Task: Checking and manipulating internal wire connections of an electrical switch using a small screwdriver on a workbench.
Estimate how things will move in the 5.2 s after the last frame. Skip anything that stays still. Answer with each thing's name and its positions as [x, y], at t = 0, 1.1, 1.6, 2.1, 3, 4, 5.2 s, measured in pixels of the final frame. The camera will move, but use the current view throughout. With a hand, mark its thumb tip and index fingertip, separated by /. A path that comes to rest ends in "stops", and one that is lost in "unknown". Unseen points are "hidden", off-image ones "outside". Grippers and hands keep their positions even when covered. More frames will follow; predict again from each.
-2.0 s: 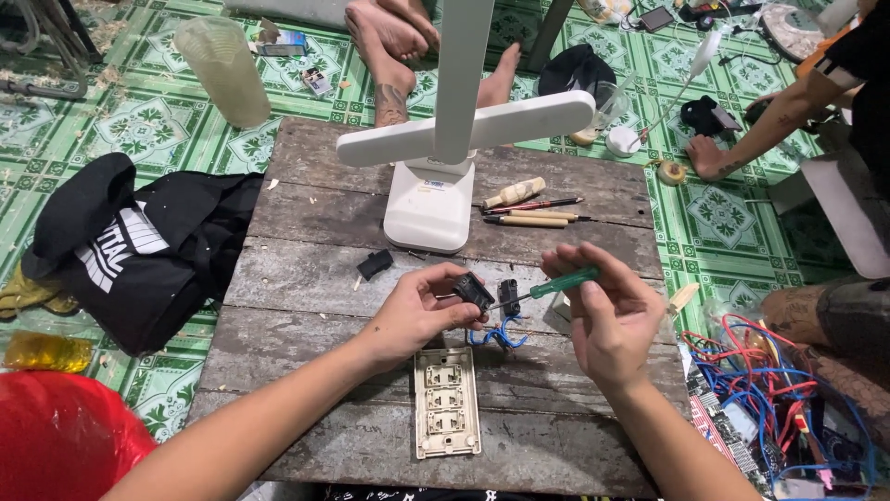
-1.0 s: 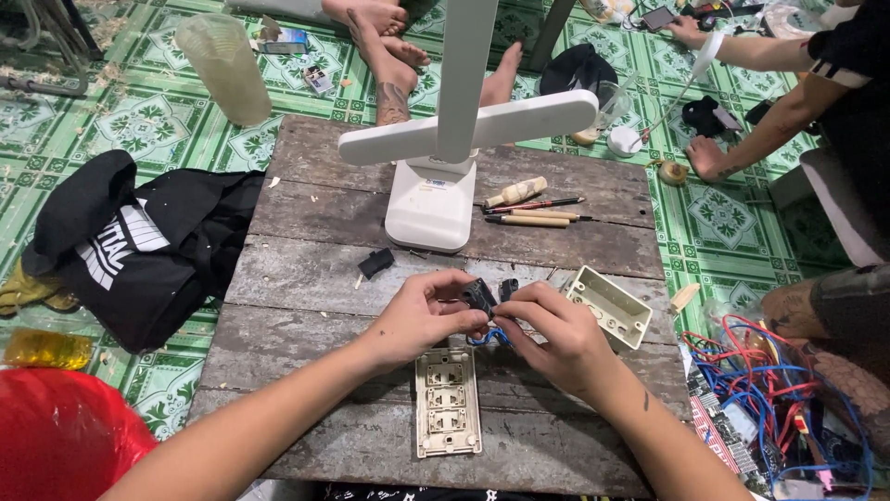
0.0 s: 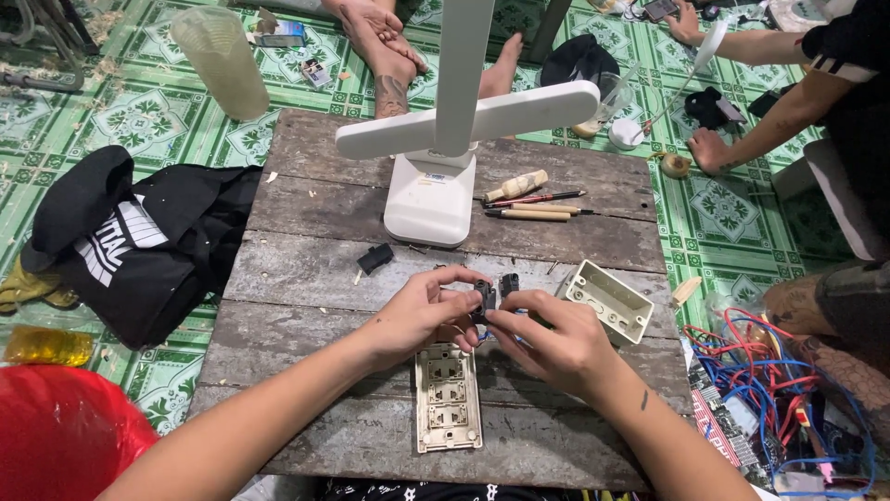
small green-handled screwdriver: hidden [567, 287] [555, 288] [553, 289] [553, 281] [553, 285] [547, 290]
left hand: [480, 296]/[491, 287] [475, 308]/[486, 286] [480, 318]/[490, 296] stops
right hand: [496, 321]/[486, 318] [589, 293]/[596, 285] [573, 285]/[583, 284] [556, 295]/[575, 263] [573, 285]/[579, 246] [572, 288]/[586, 262] [561, 294]/[575, 270]

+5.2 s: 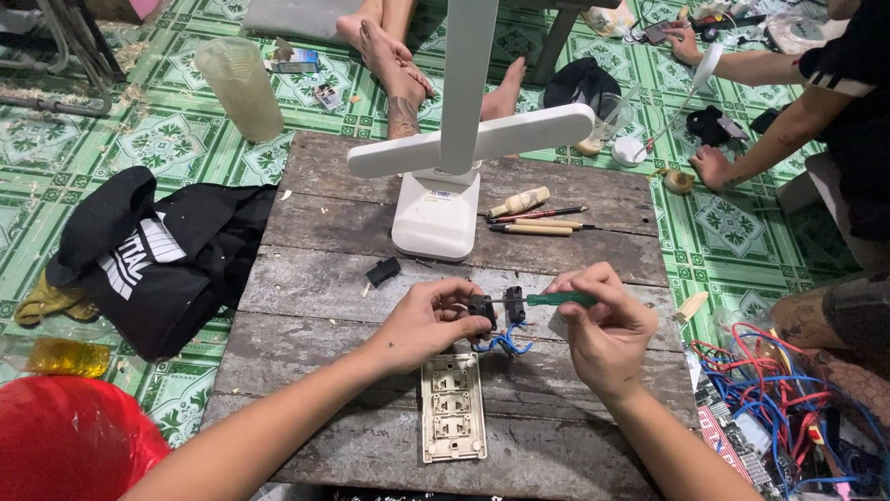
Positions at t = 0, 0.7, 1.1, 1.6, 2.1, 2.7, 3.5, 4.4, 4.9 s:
left hand: [481, 324]/[482, 302] [486, 335]/[488, 317] [485, 327]/[484, 304] [484, 336]/[485, 312] [483, 336]/[483, 312] [485, 335]/[487, 310] [484, 330]/[486, 309] [493, 339]/[495, 313] [494, 344]/[493, 318]
right hand: [560, 303]/[573, 280] [564, 311]/[573, 284] [558, 314]/[571, 296] [566, 310]/[577, 273] [562, 322]/[585, 292] [571, 314]/[591, 282] [586, 299]/[580, 264] [528, 310]/[517, 291] [496, 324]/[498, 313]

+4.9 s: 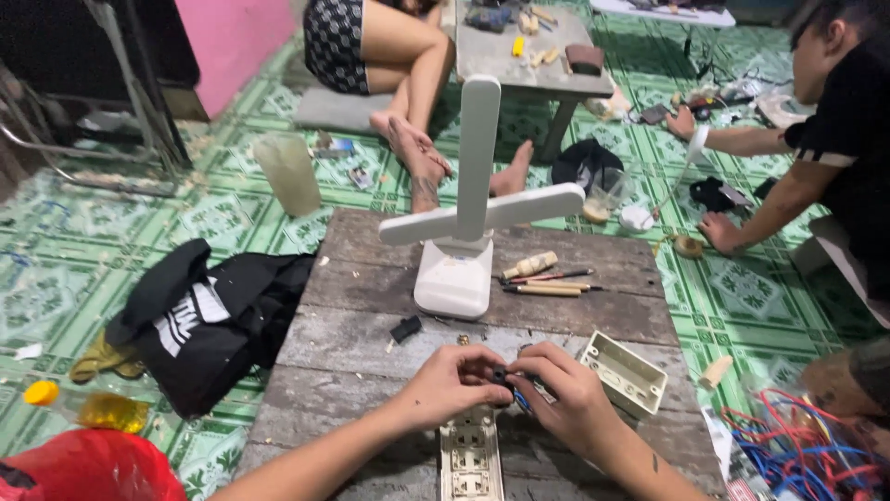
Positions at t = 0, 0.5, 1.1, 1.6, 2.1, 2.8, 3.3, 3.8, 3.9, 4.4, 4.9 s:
small green-handled screwdriver: hidden hidden [536, 379] [532, 377] [534, 378] hidden hidden hidden hidden [576, 389] [564, 376]
left hand: [510, 399]/[509, 374] [515, 399]/[509, 368] [513, 397]/[503, 368] [510, 399]/[504, 373] [514, 395]/[507, 374] [502, 375]/[512, 384] [502, 378]/[515, 380] [500, 382]/[515, 377] [500, 382]/[513, 378] [498, 378]/[509, 360] [503, 390]/[512, 370]
right hand: [511, 378]/[513, 368] [511, 378]/[513, 370] [511, 377]/[511, 373] [512, 381]/[515, 382] [509, 377]/[511, 373] [518, 386]/[507, 366] [517, 390]/[501, 362] [517, 393]/[502, 366] [516, 393]/[500, 367] [568, 386]/[555, 372] [584, 389]/[581, 376]

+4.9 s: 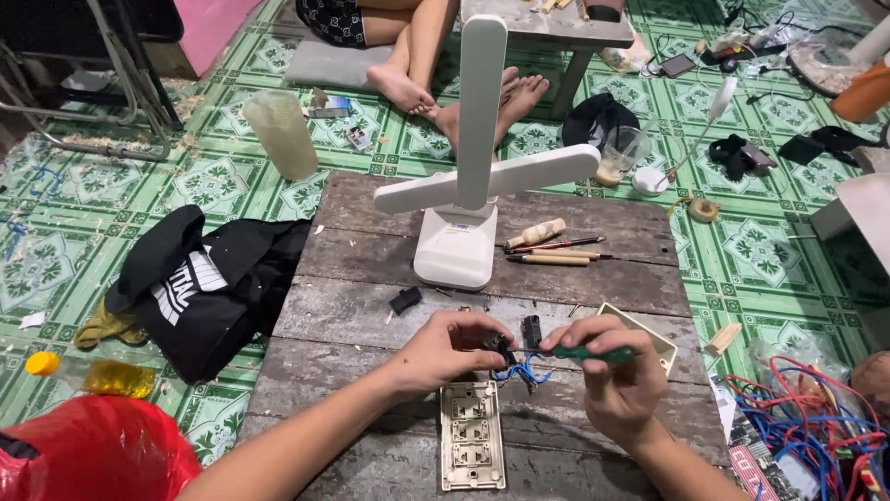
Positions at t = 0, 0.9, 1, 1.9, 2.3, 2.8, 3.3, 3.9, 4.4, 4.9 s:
small green-handled screwdriver: [572, 352] [563, 348] [562, 349] [561, 336] [561, 322] hidden hidden hidden hidden [579, 318]
black electrical switch module: [499, 349] [502, 356] [502, 356] [500, 347] [500, 347] [501, 350] [497, 353] [491, 337] [488, 331] [484, 320]
left hand: [506, 364]/[516, 342] [509, 372]/[521, 351] [509, 371]/[520, 350] [510, 360]/[519, 338] [509, 355]/[516, 329] [510, 370]/[516, 338] [509, 373]/[513, 338] [504, 351]/[501, 314] [495, 331]/[491, 304] [484, 338]/[474, 299]
right hand: [592, 366]/[590, 351] [581, 355]/[577, 345] [580, 357]/[576, 344] [576, 343]/[574, 320] [574, 328]/[585, 292] [521, 348]/[514, 340] [519, 351]/[512, 347] [532, 343]/[545, 349] [537, 336]/[524, 319] [574, 316]/[578, 293]

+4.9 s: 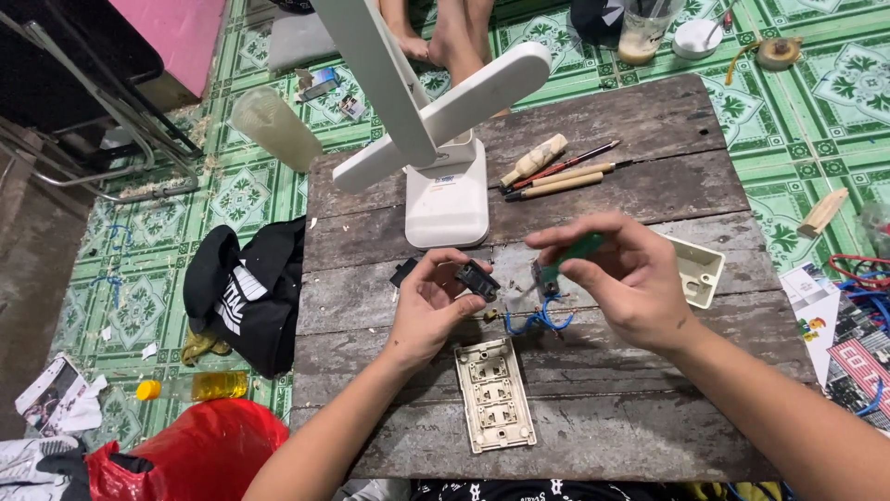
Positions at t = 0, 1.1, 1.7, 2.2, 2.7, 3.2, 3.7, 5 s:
small green-handled screwdriver: [560, 263] [548, 270] [535, 275] [537, 278] [533, 276] [534, 273] [533, 273] hidden
right hand: [554, 262]/[553, 235] [547, 275]/[547, 255] [544, 277]/[534, 234] [545, 281]/[548, 258] [549, 271]/[557, 261] [551, 267]/[560, 259] [548, 265]/[557, 260] [507, 301]/[500, 297]

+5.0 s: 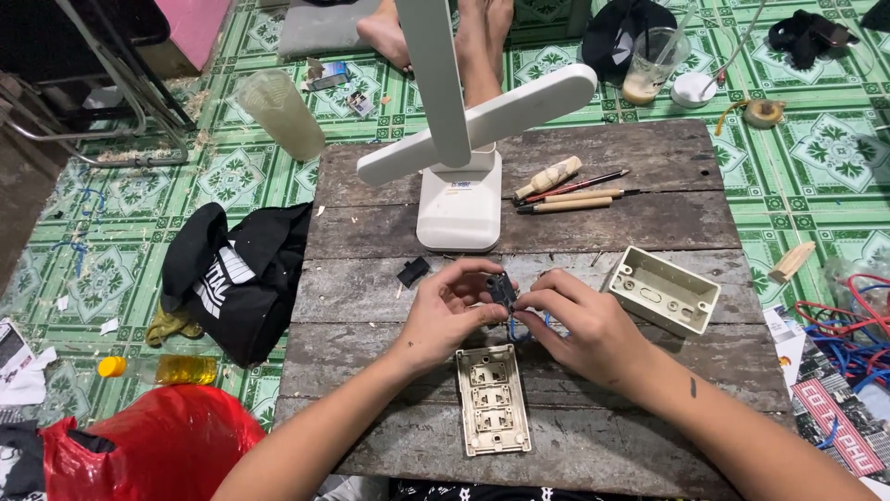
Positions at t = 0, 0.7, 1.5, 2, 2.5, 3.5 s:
right hand: [521, 308]/[516, 304] [522, 317]/[524, 310] [522, 310]/[517, 307] [522, 309]/[520, 309] [523, 306]/[516, 306] [535, 298]/[538, 291]

